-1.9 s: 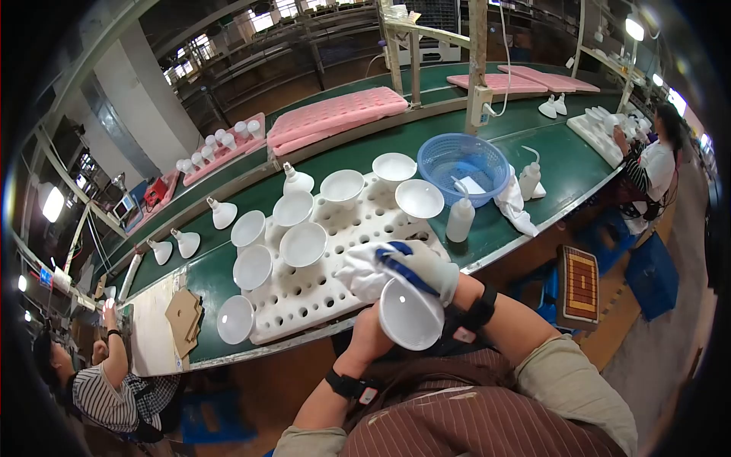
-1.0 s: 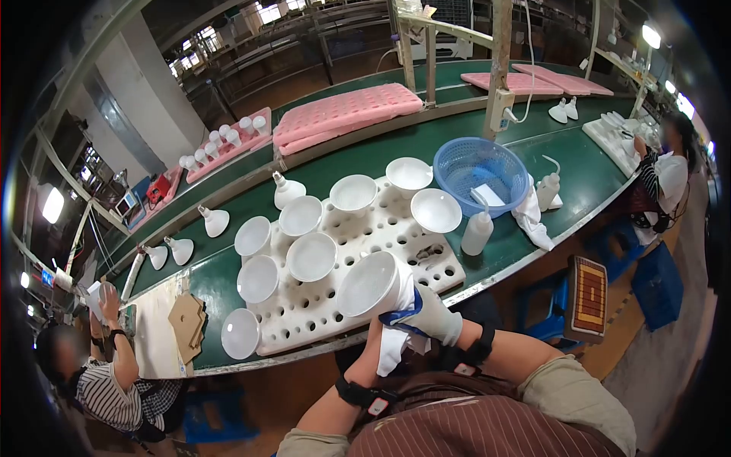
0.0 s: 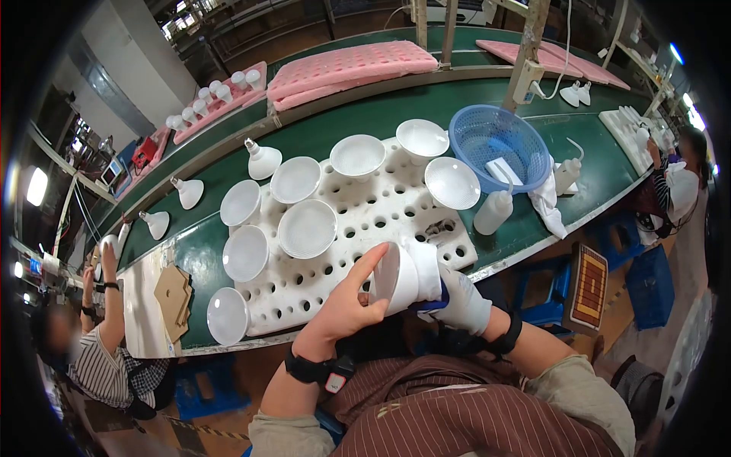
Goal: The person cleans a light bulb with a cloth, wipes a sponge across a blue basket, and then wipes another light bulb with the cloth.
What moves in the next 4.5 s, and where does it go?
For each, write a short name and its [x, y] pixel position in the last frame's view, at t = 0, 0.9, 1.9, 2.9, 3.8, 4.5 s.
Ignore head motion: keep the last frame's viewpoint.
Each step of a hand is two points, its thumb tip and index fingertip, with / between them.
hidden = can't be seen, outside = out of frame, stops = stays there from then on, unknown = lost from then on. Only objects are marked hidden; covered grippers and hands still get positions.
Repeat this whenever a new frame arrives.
white funnel-shaped light bulb: [397, 278] [398, 304] [402, 312] [399, 298] [412, 287] [415, 286]
white wiping cloth: [426, 274] [423, 278] [427, 297] [421, 281] [447, 314] [448, 319]
left hand: [382, 300]/[383, 248] [391, 319]/[381, 254] [398, 330]/[394, 269] [390, 304]/[388, 256] [395, 321]/[403, 263] [401, 307]/[406, 264]
right hand: [416, 302]/[416, 269] [426, 311]/[425, 289] [425, 325]/[422, 298] [424, 313]/[423, 288] [431, 320]/[417, 292] [431, 318]/[417, 298]

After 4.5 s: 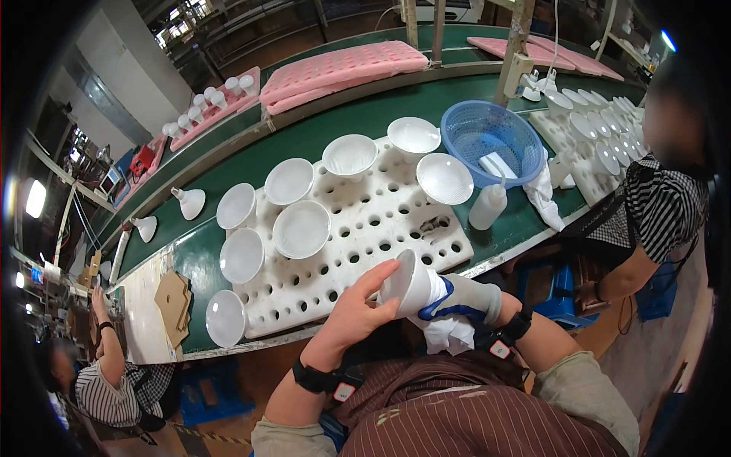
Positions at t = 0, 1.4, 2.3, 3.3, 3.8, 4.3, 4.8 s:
white funnel-shaped light bulb: [408, 284] [371, 247] [360, 304] [403, 320] [413, 325] [313, 271] [389, 254]
white wiping cloth: [443, 316] [391, 257] [384, 294] [433, 271] [376, 279] [378, 207] [378, 204]
left hand: [394, 305]/[398, 263] [405, 311]/[400, 301] [416, 325]/[423, 300] [392, 321]/[389, 314] [407, 314]/[414, 301] [359, 287]/[352, 292] [421, 295]/[422, 282]
right hand: [425, 317]/[412, 297] [413, 293]/[404, 256] [406, 319]/[395, 277] [428, 259]/[418, 253] [403, 288]/[396, 272] [386, 226]/[393, 185] [395, 294]/[390, 267]

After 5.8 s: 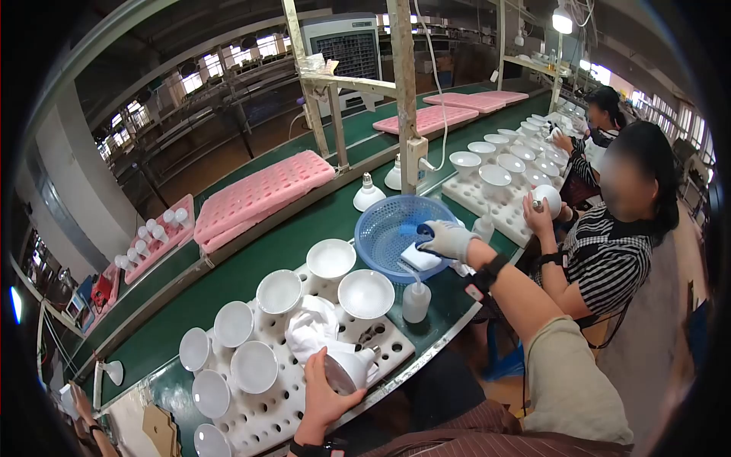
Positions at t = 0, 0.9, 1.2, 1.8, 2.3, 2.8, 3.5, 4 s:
white funnel-shaped light bulb: [349, 369] [349, 370] [349, 378] [353, 389] [359, 380] [356, 374] [370, 387] [379, 387]
white rectangular sponge: [420, 256] [453, 251] [399, 344] [365, 376] [374, 370] [379, 360] [369, 368] [384, 358]
left hand: [362, 394]/[322, 351] [364, 393]/[323, 352] [365, 403]/[322, 362] [373, 409]/[330, 363] [381, 402]/[330, 364] [376, 394]/[327, 358] [384, 405]/[344, 363] [397, 403]/[350, 369]
right hand: [419, 249]/[421, 231] [472, 246]/[434, 235] [417, 357]/[387, 322] [382, 398]/[357, 369] [391, 388]/[368, 362] [397, 376]/[377, 348] [390, 386]/[371, 359] [401, 373]/[383, 349]

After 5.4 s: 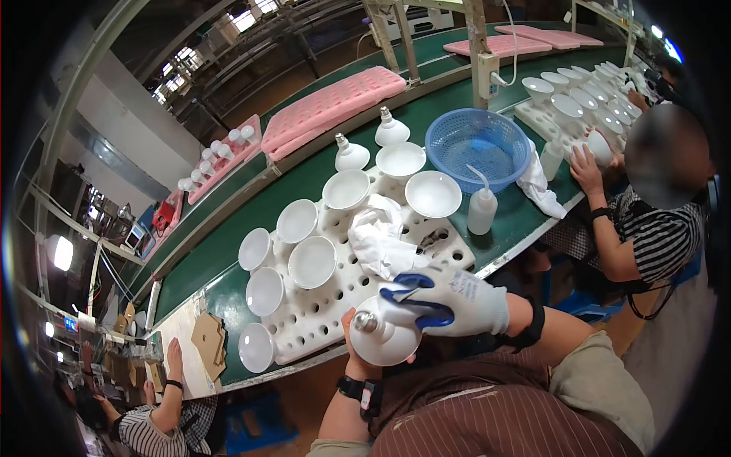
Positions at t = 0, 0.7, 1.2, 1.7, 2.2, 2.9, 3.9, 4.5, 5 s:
white funnel-shaped light bulb: [383, 334] [341, 319] [343, 312] [356, 310] [362, 329] [335, 285] [369, 308] [350, 271] [339, 271]
white wiping cloth: [382, 236] [382, 236] [378, 235] [374, 319] [398, 282] [383, 285] [414, 297] [390, 279] [420, 266]
white rectangular sponge: [397, 306] [489, 166] [480, 169] stops
left hand: [348, 307]/[401, 293] [304, 319]/[340, 293] [321, 319]/[315, 294] [353, 314]/[345, 284] [331, 333]/[335, 289] [326, 303]/[308, 280] [371, 322]/[332, 277] [378, 271]/[397, 260] [371, 285]/[379, 280]
right hand: [423, 326]/[390, 295] [490, 139]/[496, 107] [380, 250]/[376, 236] [370, 305]/[369, 277] [400, 261]/[384, 248] [388, 270]/[381, 244] [382, 267]/[379, 257] [388, 290]/[382, 249] [428, 264]/[418, 230]

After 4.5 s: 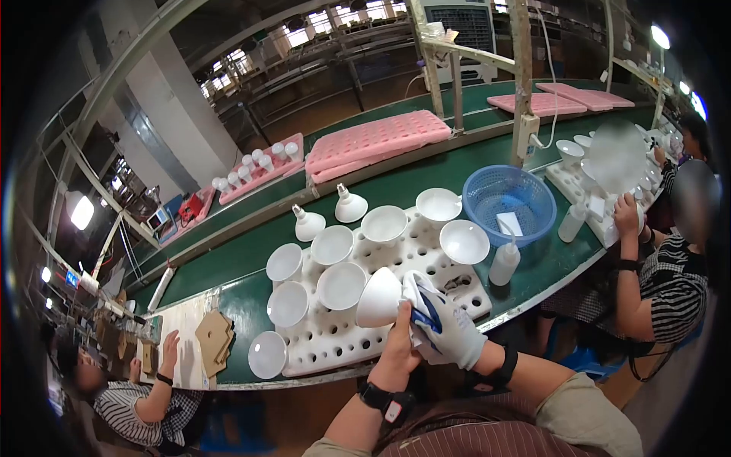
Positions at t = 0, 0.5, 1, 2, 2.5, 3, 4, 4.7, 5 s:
white funnel-shaped light bulb: [382, 299] [369, 297] [437, 345] [408, 326] [368, 318] [383, 316] [399, 323] [402, 322] [406, 321]
white wiping cloth: [420, 311] [451, 302] [456, 322] [432, 306] [428, 343] [431, 285] [450, 318] [439, 305] [423, 306]
left hand: [407, 303]/[424, 297] [398, 315]/[405, 312] [442, 375]/[450, 358] [429, 357]/[428, 356] [404, 355]/[406, 344] [404, 345]/[409, 340] [414, 356]/[415, 346] [407, 343]/[396, 333] [415, 345]/[402, 338]
right hand: [416, 322]/[417, 283] [458, 301]/[453, 271] [437, 311]/[416, 300] [425, 299]/[420, 281] [424, 311]/[409, 296] [435, 292]/[433, 261] [453, 300]/[438, 281] [439, 294]/[435, 281] [416, 301]/[410, 279]

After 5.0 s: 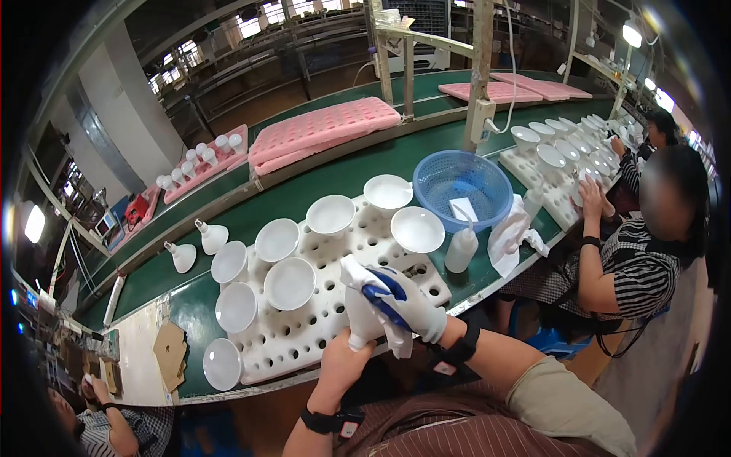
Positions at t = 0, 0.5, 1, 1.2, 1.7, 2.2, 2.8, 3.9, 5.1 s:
white funnel-shaped light bulb: [362, 316] [353, 294] [357, 315] [357, 330] [357, 340] [354, 338] [340, 343] [330, 152] [321, 169]
white wiping cloth: [379, 302] [387, 362] [399, 340] [403, 351] [397, 343] [386, 335] [403, 331] [357, 170] [309, 213]
left hand: [375, 342]/[360, 335] [390, 330]/[372, 312] [325, 332]/[316, 300] [338, 343]/[340, 308] [337, 343]/[338, 313] [345, 341]/[337, 307] [297, 330]/[339, 304] [338, 319]/[338, 316] [347, 319]/[340, 328]
right hand: [371, 296]/[363, 273] [355, 333]/[352, 317] [378, 340]/[373, 317] [382, 352]/[374, 329] [387, 362]/[378, 335] [391, 362]/[388, 330] [399, 309]/[396, 291] [332, 134]/[340, 132] [314, 245]/[307, 204]

